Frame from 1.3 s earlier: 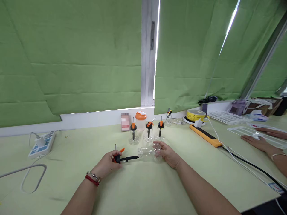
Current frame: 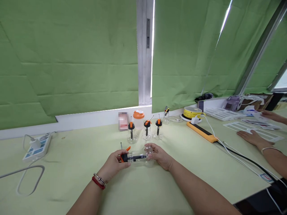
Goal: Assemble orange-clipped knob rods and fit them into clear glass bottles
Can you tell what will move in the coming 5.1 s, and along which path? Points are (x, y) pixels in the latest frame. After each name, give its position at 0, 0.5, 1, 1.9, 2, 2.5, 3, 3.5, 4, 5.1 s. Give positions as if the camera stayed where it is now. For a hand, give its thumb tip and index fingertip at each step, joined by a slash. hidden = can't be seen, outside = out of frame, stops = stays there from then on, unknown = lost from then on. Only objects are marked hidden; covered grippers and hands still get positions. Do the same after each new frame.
right hand: (149, 156)/(146, 147) (148, 157)/(145, 147) (149, 157)/(146, 146) (151, 147)/(145, 147) (150, 150)/(146, 143) (150, 149)/(144, 149) (149, 156)/(145, 144) (149, 151)/(143, 149) (149, 151)/(144, 149) (149, 158)/(145, 142)

